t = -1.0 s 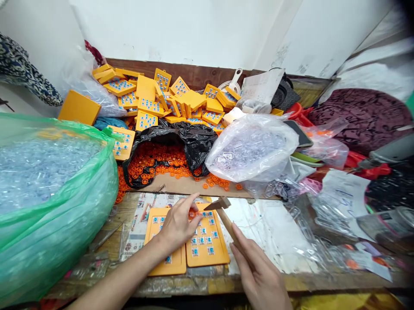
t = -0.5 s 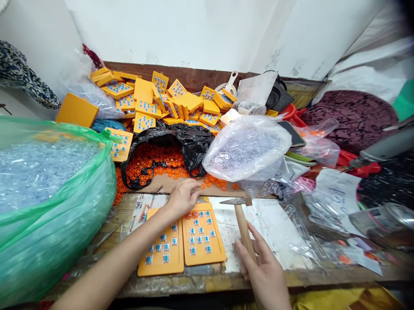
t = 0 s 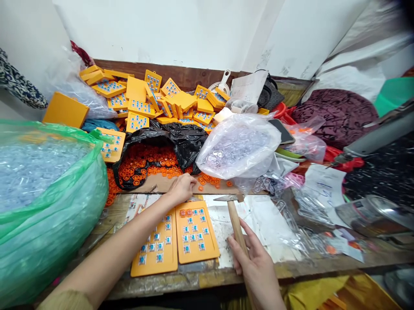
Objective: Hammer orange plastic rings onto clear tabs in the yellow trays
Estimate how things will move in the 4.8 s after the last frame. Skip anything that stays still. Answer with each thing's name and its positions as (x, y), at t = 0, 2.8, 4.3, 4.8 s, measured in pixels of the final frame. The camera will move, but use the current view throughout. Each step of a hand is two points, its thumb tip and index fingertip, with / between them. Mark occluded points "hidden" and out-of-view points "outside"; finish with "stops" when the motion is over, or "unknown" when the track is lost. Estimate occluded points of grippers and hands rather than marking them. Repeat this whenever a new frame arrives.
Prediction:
wooden-handled hammer: (237, 229) hidden (223, 224) (259, 229)
left hand: (193, 185)/(198, 186) (201, 211)/(205, 198) (199, 211)/(200, 190) (199, 211)/(200, 192)

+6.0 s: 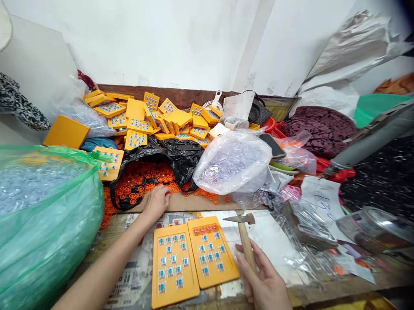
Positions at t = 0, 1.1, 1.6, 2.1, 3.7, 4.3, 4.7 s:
wooden-handled hammer: (248, 248) (214, 251) (224, 252) (259, 253) (195, 251) (221, 253) (221, 256)
left hand: (169, 192)/(172, 194) (179, 236)/(182, 213) (178, 228)/(178, 212) (174, 197)/(179, 197) (176, 238)/(180, 239) (177, 194)/(181, 195) (173, 197)/(178, 198)
right hand: (238, 250)/(244, 240) (217, 269)/(210, 242) (223, 263)/(222, 240) (249, 256)/(260, 241) (209, 270)/(192, 242) (218, 261)/(221, 240) (217, 266)/(221, 243)

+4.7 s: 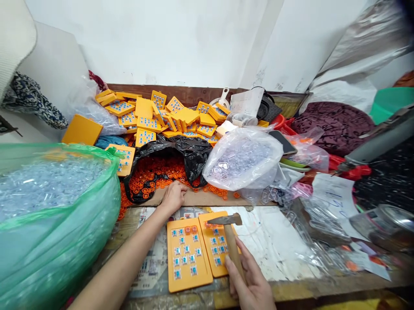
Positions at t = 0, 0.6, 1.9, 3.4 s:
wooden-handled hammer: (233, 249) (200, 243) (222, 243) (200, 243)
left hand: (183, 192)/(188, 194) (180, 231)/(180, 208) (176, 225)/(178, 207) (170, 233)/(174, 211)
right hand: (229, 258)/(232, 237) (215, 259)/(200, 232) (222, 253)/(219, 232) (207, 256)/(193, 231)

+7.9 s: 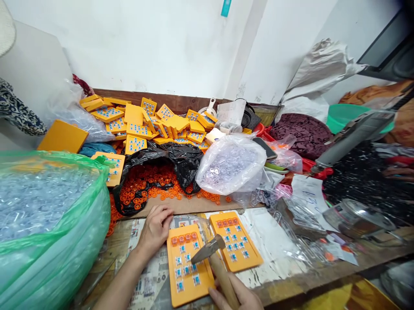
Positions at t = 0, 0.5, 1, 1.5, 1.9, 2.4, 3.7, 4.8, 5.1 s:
wooden-handled hammer: hidden hidden (228, 273) (231, 276) (232, 269) (219, 259) (224, 253) (221, 278) (211, 286)
left hand: (170, 215)/(175, 212) (174, 220)/(179, 219) (173, 216)/(173, 208) (172, 221)/(172, 212) (194, 246)/(198, 229) (194, 245)/(197, 224) (168, 200)/(171, 200) (174, 269)/(177, 244) (175, 276)/(177, 249)

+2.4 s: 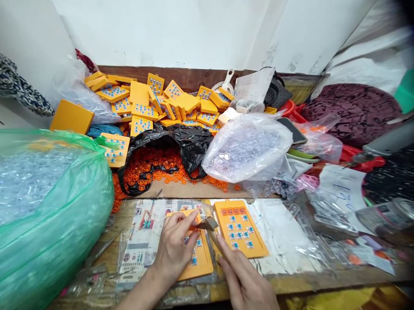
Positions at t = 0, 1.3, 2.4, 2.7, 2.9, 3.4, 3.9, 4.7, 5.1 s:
wooden-handled hammer: (219, 245) (226, 240) (218, 264) (207, 269) (206, 273) (230, 253) (234, 257) (210, 269) (203, 271)
orange plastic ring: hidden hidden hidden hidden hidden hidden (165, 212) (185, 250) (184, 250)
left hand: (194, 229)/(199, 209) (172, 183)/(175, 184) (172, 248)/(176, 227) (173, 254)/(176, 231) (173, 252)/(173, 228) (152, 203)/(156, 200) (160, 209)/(164, 210) (181, 252)/(184, 230) (181, 254)/(186, 229)
right hand: (224, 262)/(216, 236) (224, 247)/(228, 228) (223, 278)/(218, 251) (213, 286)/(205, 259) (214, 289)/(205, 263) (226, 264)/(228, 242) (231, 261)/(233, 237) (223, 291)/(209, 261) (221, 294)/(202, 262)

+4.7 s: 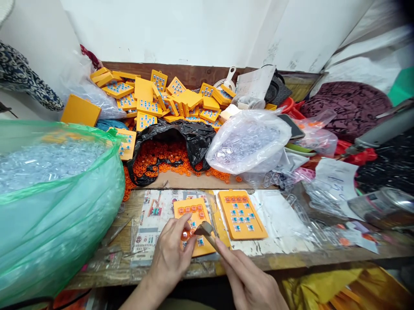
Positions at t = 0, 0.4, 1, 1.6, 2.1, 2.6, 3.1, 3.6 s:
wooden-handled hammer: (217, 246) (210, 249) (236, 237) (236, 239) (233, 242) (228, 246) (317, 244) (252, 236)
left hand: (189, 234)/(192, 215) (189, 236)/(193, 214) (187, 173)/(186, 175) (182, 180)/(186, 183) (196, 226)/(200, 212) (195, 233)/(198, 215) (188, 212)/(187, 200) (193, 176)/(197, 178)
right hand: (229, 265)/(216, 239) (226, 268)/(209, 241) (233, 243)/(236, 224) (231, 244)/(235, 225) (230, 250)/(229, 227) (240, 261)/(227, 236) (307, 242)/(318, 226) (251, 242)/(248, 225)

